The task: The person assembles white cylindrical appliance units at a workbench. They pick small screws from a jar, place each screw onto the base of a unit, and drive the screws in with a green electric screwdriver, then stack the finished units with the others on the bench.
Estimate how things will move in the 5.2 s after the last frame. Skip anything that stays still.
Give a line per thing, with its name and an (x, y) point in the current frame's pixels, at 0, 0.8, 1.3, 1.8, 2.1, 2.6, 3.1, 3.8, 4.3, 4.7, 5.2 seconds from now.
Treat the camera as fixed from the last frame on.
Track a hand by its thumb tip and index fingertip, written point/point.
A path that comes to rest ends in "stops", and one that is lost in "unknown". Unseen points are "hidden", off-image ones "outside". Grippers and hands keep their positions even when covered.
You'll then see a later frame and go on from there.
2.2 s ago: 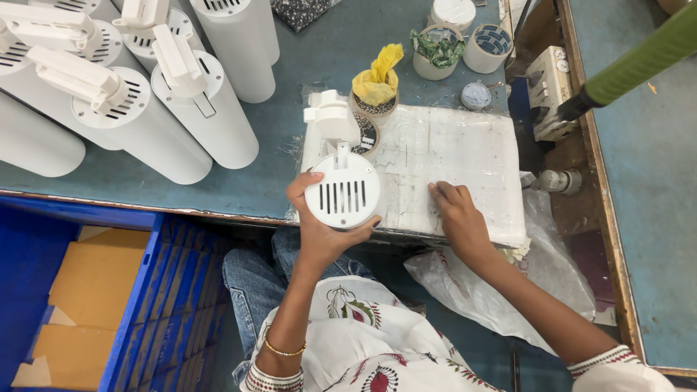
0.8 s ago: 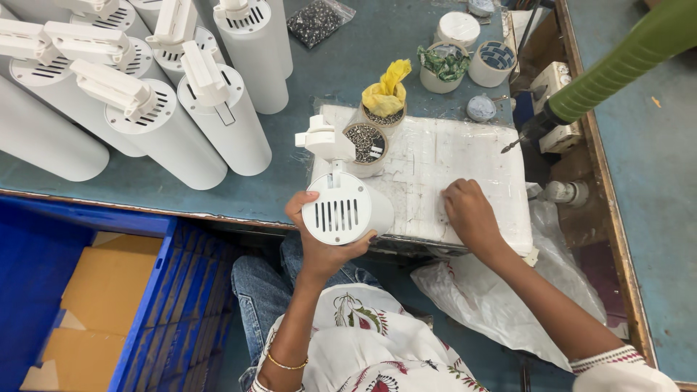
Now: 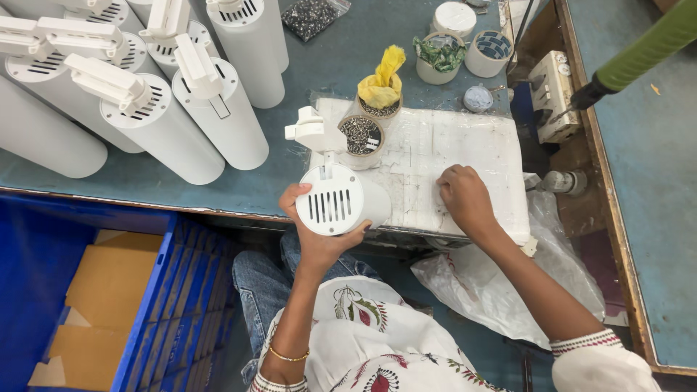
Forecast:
white cylindrical unit with vented cap: (340, 198) (348, 202) (348, 204) (346, 204) (339, 205) (346, 208) (372, 198) (371, 180) (370, 175) (369, 184) (366, 182)
tape-roll jar of screws: (360, 140) (360, 140) (360, 140) (361, 140) (355, 137) (354, 74) (369, 42) stops
tape-roll jar with yellow bag: (379, 98) (379, 98) (379, 98) (378, 98) (378, 94) (397, 58) (413, 41) stops
left hand: (367, 226)/(308, 187) (379, 231)/(323, 192) (379, 230)/(321, 191) (377, 231)/(320, 191) (365, 235)/(308, 194) (375, 237)/(319, 195) (393, 229)/(349, 180) (395, 212)/(356, 150) (392, 204)/(355, 147) stops
right hand: (445, 188)/(442, 184) (367, 133)/(364, 114) (364, 141)/(355, 118) (374, 155)/(364, 128) (362, 165)/(364, 133) (344, 90)/(360, 67) (340, 45)/(347, 36) (353, 75)/(349, 121) (339, 102)/(344, 132) (336, 161)/(342, 151) (338, 162)/(342, 139)

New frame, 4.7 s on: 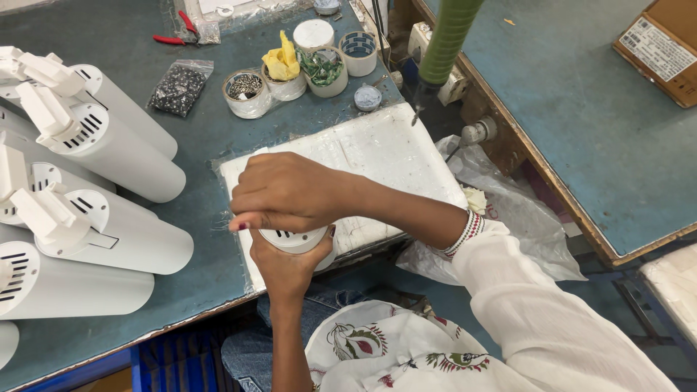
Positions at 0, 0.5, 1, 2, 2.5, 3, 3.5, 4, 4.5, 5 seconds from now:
white cylindrical unit with vented cap: (296, 231) (291, 229) (306, 218) (329, 203) (328, 182) (184, 101) (172, 103) (167, 109) (163, 126) (136, 119)
white cylindrical unit with vented cap: (71, 283) (71, 283) (71, 283) (71, 283) (71, 283) (71, 283) (71, 283) (71, 283) (64, 269) (70, 262)
white cylindrical unit with vented cap: (122, 155) (122, 155) (122, 155) (122, 155) (122, 155) (122, 155) (122, 155) (122, 155) (108, 155) (76, 144)
left hand: (330, 231)/(271, 202) (330, 229)/(271, 197) (299, 236)/(266, 175) (320, 226)/(314, 200) (241, 238)/(240, 236) (236, 236)/(235, 235) (236, 236)/(236, 234) (186, 241)/(80, 302) (191, 238)/(70, 305) (194, 230)/(79, 298)
right hand: (242, 235)/(248, 218) (246, 233)/(239, 209) (283, 221)/(284, 176) (321, 219)/(320, 184) (310, 238)/(326, 188) (167, 144)/(179, 84) (155, 153)/(158, 85) (153, 185)/(184, 98) (110, 183)/(177, 91) (111, 141)/(153, 88)

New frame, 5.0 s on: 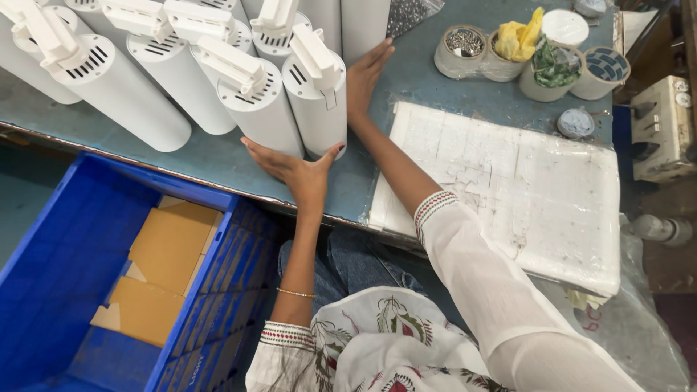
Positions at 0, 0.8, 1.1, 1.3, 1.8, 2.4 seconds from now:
white cylindrical unit with vented cap: (365, 24) outside (368, 12) stops
white cylindrical unit with vented cap: (318, 106) (319, 103) (318, 105) (318, 105) (331, 97) (355, 53)
white cylindrical unit with vented cap: (265, 113) (264, 113) (262, 113) (261, 113) (273, 108) (305, 71)
white cylindrical unit with vented cap: (322, 20) (320, 1) (320, 4) (320, 4) hidden hidden
left hand: (342, 146)/(244, 144) (343, 146)/(246, 143) (344, 145)/(246, 142) (344, 146)/(247, 141) (352, 135)/(260, 135) (370, 90)/(282, 98)
right hand: (342, 32)/(410, 4) (303, 17)/outside (328, 67)/(356, 9) (357, 108)/(356, 74) (386, 108)/(379, 100) (392, 102)/(384, 95)

